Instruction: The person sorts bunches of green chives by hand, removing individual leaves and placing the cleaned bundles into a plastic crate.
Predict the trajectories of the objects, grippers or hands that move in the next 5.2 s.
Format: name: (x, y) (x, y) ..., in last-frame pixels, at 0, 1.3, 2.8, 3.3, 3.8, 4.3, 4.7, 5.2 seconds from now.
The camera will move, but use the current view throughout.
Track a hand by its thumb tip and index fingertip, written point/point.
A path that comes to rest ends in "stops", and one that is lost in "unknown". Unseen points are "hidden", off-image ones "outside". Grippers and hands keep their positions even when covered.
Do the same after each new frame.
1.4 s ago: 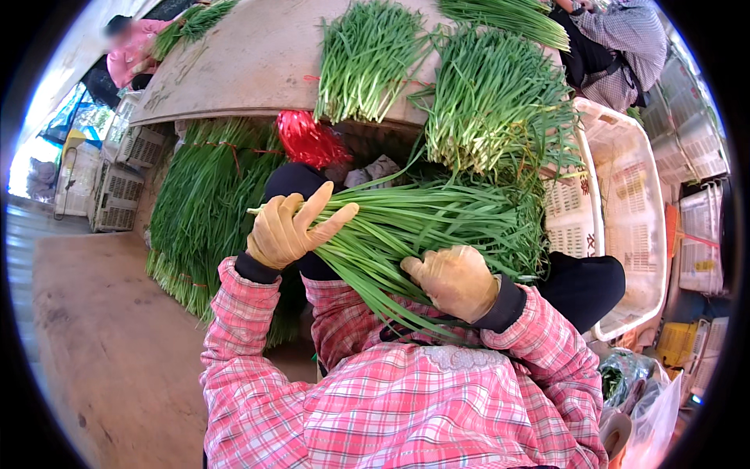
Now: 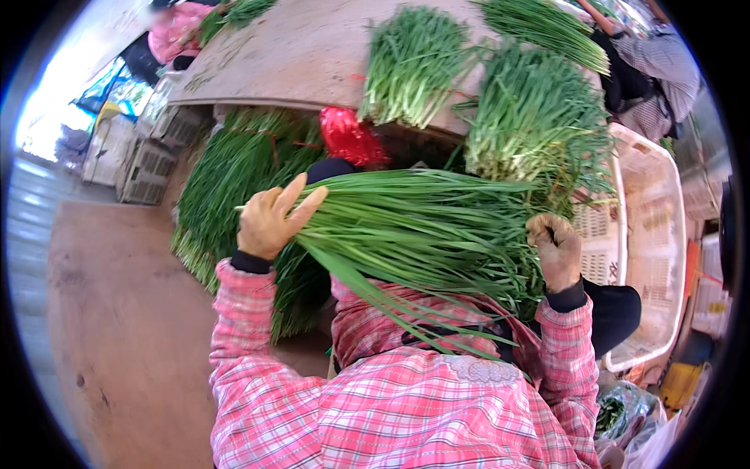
bunch of trimmed green chives: (393, 225) (399, 218) (401, 61) (389, 69) (390, 67) (394, 58) (394, 66) hidden
left hand: (290, 212)/(311, 191) (263, 197)/(278, 173) (404, 82)/(406, 96) (382, 82)/(368, 78) (374, 77)/(366, 79) (409, 91)/(367, 74) (397, 86)/(358, 72) (499, 148)/(479, 112)
right hand: (530, 225)/(528, 226) (540, 237)/(544, 214) (509, 260)/(504, 259) (398, 204)/(395, 192) (381, 159)/(385, 155) (373, 114)/(382, 95) (432, 205)/(432, 200) (535, 162)/(542, 169)

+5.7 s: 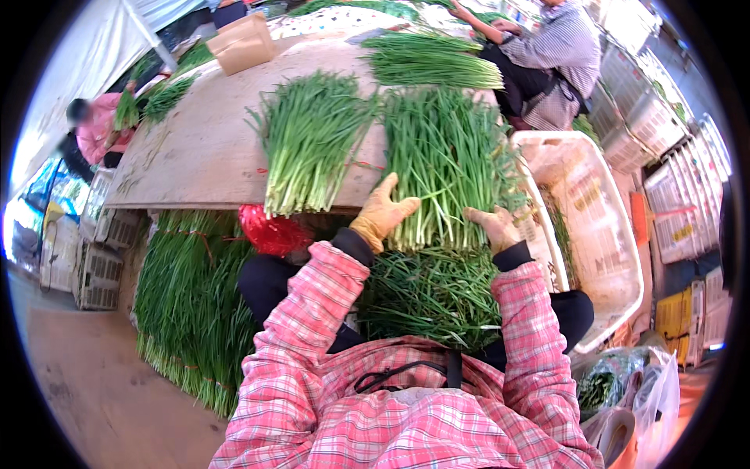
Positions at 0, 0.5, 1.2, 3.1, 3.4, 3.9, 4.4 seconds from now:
bunch of long green chives with pale stems: (466, 170) (474, 174) (485, 174) (492, 200) (497, 129) (536, 103) (476, 73)
left hand: (420, 204)/(397, 175) (427, 213)/(396, 174) (426, 216)/(395, 171) (511, 211)/(516, 200) (539, 177)/(539, 154) (555, 151)/(556, 123) (511, 69)/(516, 83)
right hand: (468, 209)/(477, 210) (465, 212)/(462, 209) (477, 225)/(479, 220) (490, 327)/(506, 268) (501, 222)/(528, 157) (539, 137)/(528, 100) (482, 168)/(511, 134)

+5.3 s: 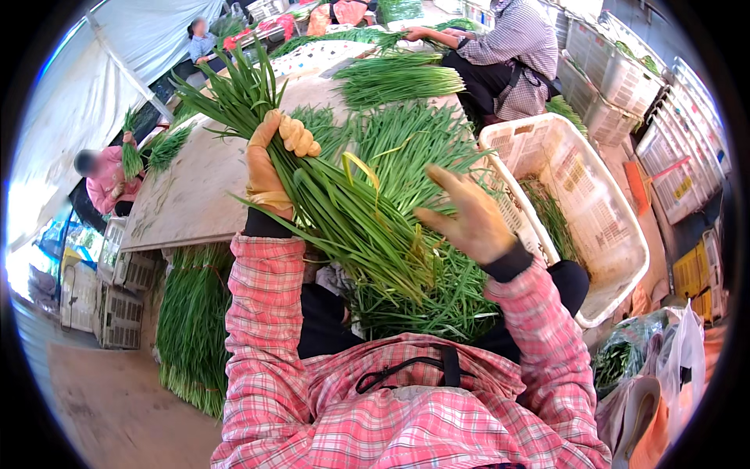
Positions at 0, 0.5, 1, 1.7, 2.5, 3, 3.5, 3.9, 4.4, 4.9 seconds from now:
bunch of long green chives with pale stems: (322, 193) (303, 229) (293, 224) (290, 222) (273, 222) (295, 248) (330, 190) (324, 185) (332, 181) (333, 174)
left hand: (275, 109)/(276, 138) (223, 158)/(225, 181) (212, 147)/(212, 171) (205, 143)/(205, 167) (172, 154)/(175, 178) (205, 145)/(206, 172) (247, 144)/(250, 152) (256, 136)/(268, 140) (280, 116)/(293, 122) (296, 120)/(306, 120)
right hand: (424, 219)/(436, 173) (503, 235)/(499, 229) (427, 288)/(416, 280) (422, 300)/(420, 292) (441, 291)/(443, 277) (378, 218)/(352, 197) (463, 269)/(460, 286) (434, 248)/(455, 211) (441, 259)/(434, 241) (473, 291)/(475, 289)

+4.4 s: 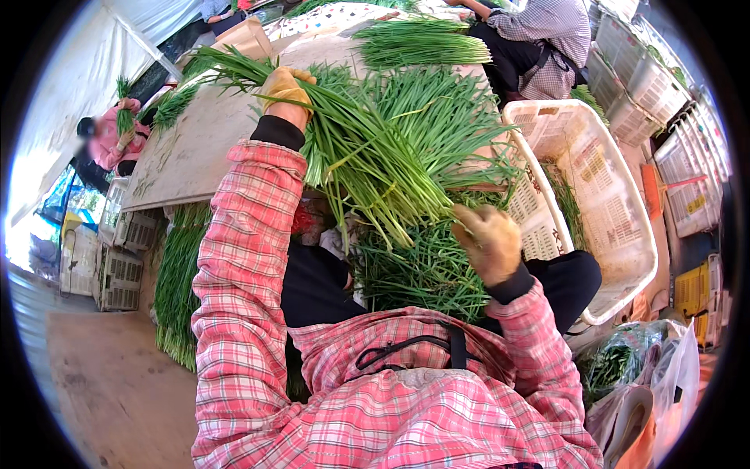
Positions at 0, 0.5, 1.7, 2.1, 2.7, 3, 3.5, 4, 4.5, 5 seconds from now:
bunch of long green chives with pale stems: (346, 138) (347, 133) (345, 125) (336, 130) (344, 133) (346, 131) (339, 119) (358, 113) (345, 118) (341, 124)
left hand: (294, 68)/(308, 74) (311, 75)/(322, 75) (313, 59)/(321, 61) (289, 56)/(303, 62) (300, 62)/(307, 69) (304, 58)/(312, 66) (290, 46)/(298, 57) (292, 37)/(303, 45) (280, 56)/(293, 58) (279, 53)/(289, 57)
right hand: (457, 232)/(452, 211) (484, 270)/(486, 267) (462, 143)/(458, 149) (460, 216)/(476, 179) (504, 206)/(503, 208) (425, 228)/(411, 201) (460, 287)/(465, 274) (433, 176)/(439, 159) (459, 223)/(475, 194) (492, 253)/(496, 253)

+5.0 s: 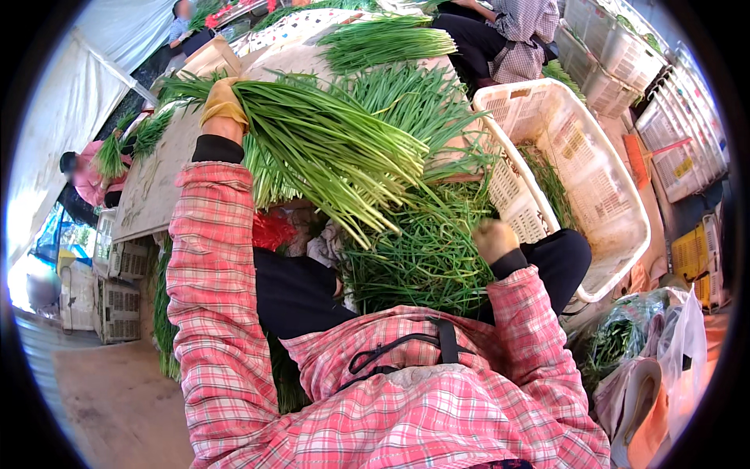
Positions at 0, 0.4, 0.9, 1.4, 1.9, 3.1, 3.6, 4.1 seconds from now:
bunch of long green chives with pale stems: (309, 134) (323, 130) (323, 131) (332, 140) (339, 138) (350, 138) (340, 139) (341, 134)
left hand: (242, 72)/(251, 75) (250, 73)/(263, 72) (254, 76)/(266, 79) (266, 77)/(276, 82) (267, 87)/(278, 86) (277, 85)/(291, 83) (272, 85)/(284, 85) (263, 83)/(276, 80)
right hand: (475, 243)/(480, 242) (416, 168)/(437, 144) (485, 226)/(486, 224) (443, 168)/(446, 167) (443, 187)/(446, 172) (451, 200)/(454, 186) (480, 229)/(486, 224) (447, 197)/(450, 210)

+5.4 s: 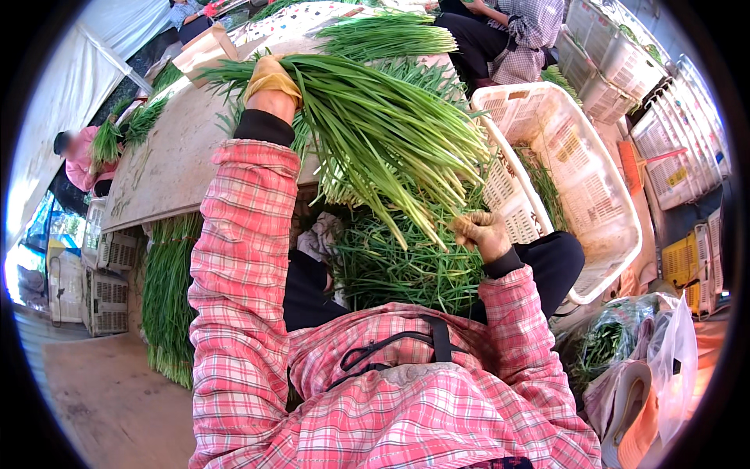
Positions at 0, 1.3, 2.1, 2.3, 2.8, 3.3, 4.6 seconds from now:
bunch of long green chives with pale stems: (357, 115) (302, 207) (287, 228) (278, 232) (287, 222) (312, 218) (300, 224)
left hand: (269, 49)/(290, 45) (225, 130)/(228, 155) (194, 168)/(203, 190) (166, 184)/(174, 200) (182, 181)/(193, 196) (210, 176)/(216, 193) (215, 195)/(213, 193)
right hand: (458, 220)/(452, 227) (427, 260)/(426, 251) (419, 244)/(409, 254) (438, 265)/(439, 267) (378, 244)/(375, 231) (476, 225)/(471, 225) (395, 265)/(379, 251)

